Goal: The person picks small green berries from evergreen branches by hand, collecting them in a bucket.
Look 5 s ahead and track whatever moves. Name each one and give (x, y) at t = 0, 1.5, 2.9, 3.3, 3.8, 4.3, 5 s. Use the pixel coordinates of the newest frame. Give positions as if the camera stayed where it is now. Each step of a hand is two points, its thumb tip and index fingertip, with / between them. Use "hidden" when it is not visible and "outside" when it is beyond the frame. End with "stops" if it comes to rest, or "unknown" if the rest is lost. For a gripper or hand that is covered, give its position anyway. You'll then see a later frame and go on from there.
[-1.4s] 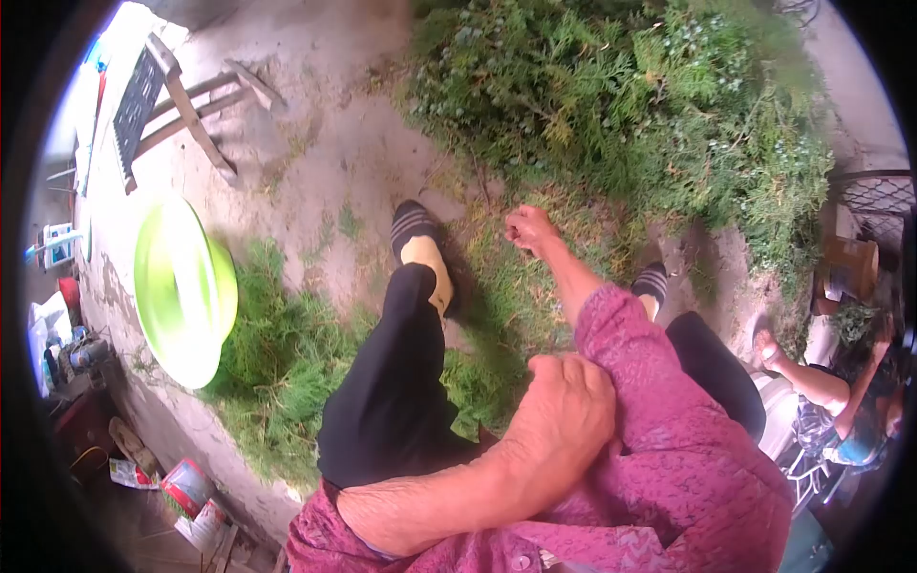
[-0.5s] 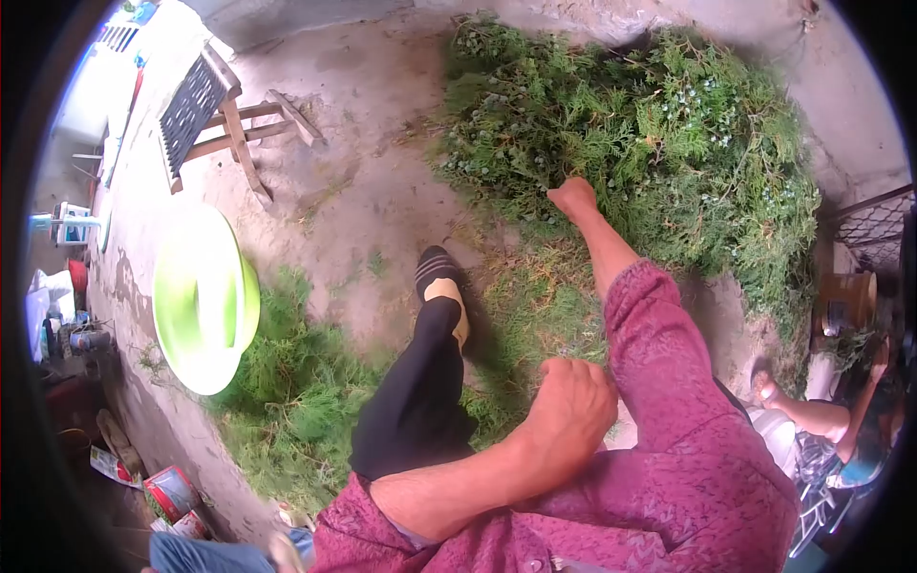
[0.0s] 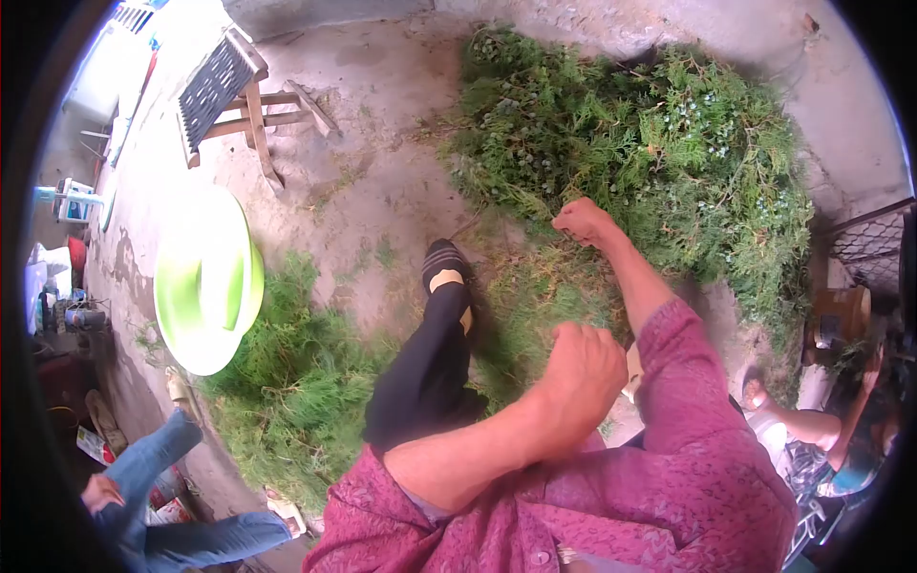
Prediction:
long-stemmed evergreen branch: (547, 212) (726, 248) (669, 218) (693, 226) (716, 240) (694, 226) (714, 246)
left hand: (590, 376)/(594, 360) (734, 243)/(725, 238) (682, 248)/(679, 245) (689, 234)/(689, 223) (715, 249)/(715, 242) (688, 191)/(678, 217) (718, 235)/(700, 253)
right hand: (557, 224)/(572, 228) (800, 324)/(782, 324) (744, 339)/(730, 334) (752, 308)/(746, 297) (722, 317)/(712, 307) (749, 339)/(736, 328) (741, 314)/(729, 313)

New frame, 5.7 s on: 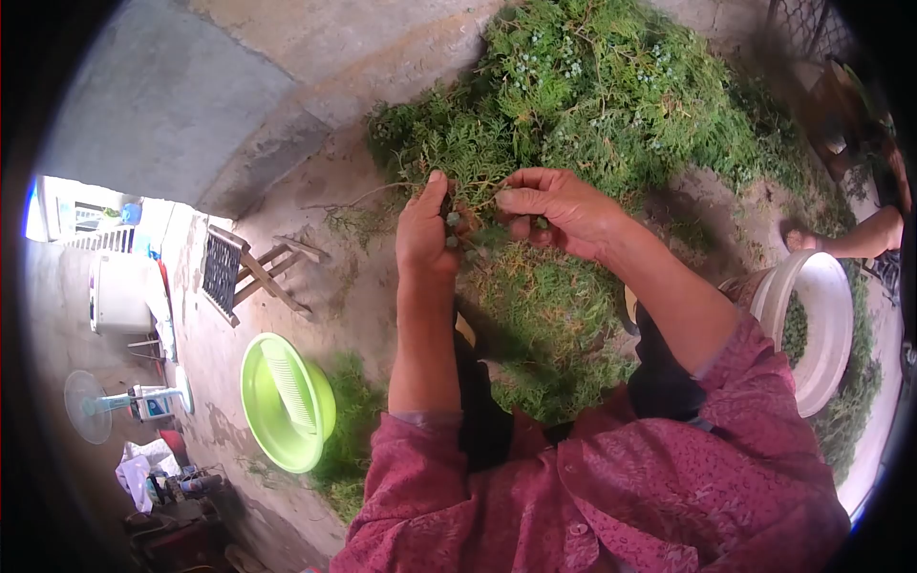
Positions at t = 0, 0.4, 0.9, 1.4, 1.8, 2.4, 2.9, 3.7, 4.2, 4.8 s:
long-stemmed evergreen branch: (453, 180) (426, 185) (452, 180) (449, 180) (434, 172) (454, 174) (455, 171) (440, 177) (487, 215) (439, 182)
handful of small green berries: (540, 222) (543, 241) (544, 234) (545, 229) (545, 224) (520, 229) (530, 223) (547, 200) (548, 224) (547, 251)
left hand: (434, 173)/(446, 181) (400, 174)/(414, 182) (434, 168)/(446, 176) (439, 174)/(443, 187) (411, 170)/(423, 184) (442, 174)/(456, 186) (445, 172)/(457, 187) (426, 176)/(438, 193) (497, 186)/(500, 212) (423, 178)/(430, 187)
right hand: (505, 199)/(502, 197) (524, 220)/(519, 226) (489, 243)/(499, 236) (504, 223)/(512, 224) (536, 199)/(527, 201) (510, 189)/(498, 201) (518, 189)/(512, 195) (534, 165)/(524, 184) (520, 208)/(524, 216) (525, 229)/(521, 232)

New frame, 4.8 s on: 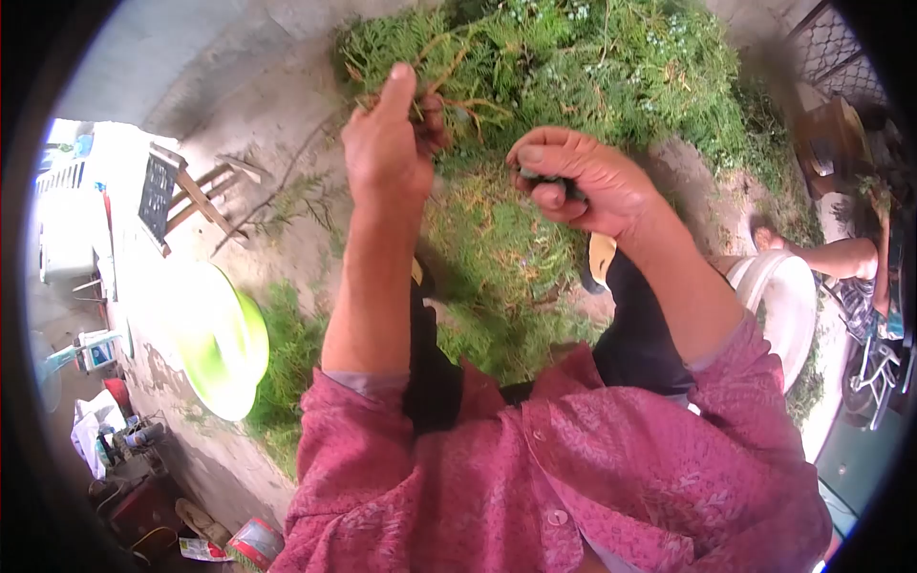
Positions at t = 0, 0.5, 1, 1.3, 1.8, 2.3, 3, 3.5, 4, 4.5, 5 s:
long-stemmed evergreen branch: (423, 79) (446, 100) (409, 78) (442, 84) (324, 171) hidden hidden hidden hidden hidden hidden
handful of small green berries: (552, 182) (522, 175) (570, 177) (602, 180) (849, 385) hidden hidden hidden hidden hidden hidden
left hand: (404, 70)/(410, 84) (434, 83)/(441, 96) (398, 85)/(408, 104) (418, 76)/(426, 99) (304, 178)/(320, 183) (395, 288)/(402, 298) (379, 197)/(353, 198) (456, 248)/(444, 234) (439, 242)/(439, 227) (452, 235)/(449, 228) (441, 238)/(441, 229)
right hand: (529, 150)/(520, 153) (486, 140)/(478, 138) (475, 218)/(471, 224) (598, 157)/(584, 158) (856, 377)/(861, 371) (764, 366)/(769, 351) (758, 263)/(760, 231) (476, 130)/(479, 126) (447, 121)/(459, 127) (456, 73)/(461, 84) (446, 118)/(453, 110)

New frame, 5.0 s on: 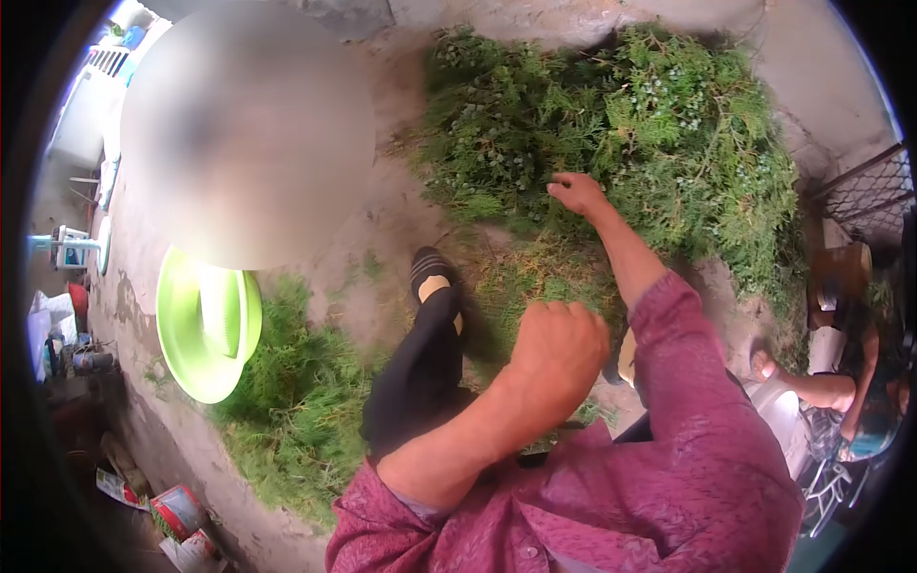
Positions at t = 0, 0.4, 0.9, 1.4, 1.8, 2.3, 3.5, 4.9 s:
bushy evergreen sprig: hidden (567, 204) (682, 314) (733, 365) (704, 230) (741, 257) (705, 254) (638, 183)
left hand: (576, 345)/(578, 336) (575, 329)/(573, 320) (661, 319)/(648, 273) (725, 382)/(727, 367) (713, 247)/(707, 235) (746, 272)/(740, 255) (718, 251)/(710, 228) (603, 155)/(601, 158)
right hand: (552, 186)/(556, 177) (584, 192)/(575, 184) (737, 253)/(725, 235) (774, 269)/(765, 239) (814, 266)/(806, 264) (751, 291)/(743, 281) (730, 291)/(728, 305) (760, 307)/(751, 316)

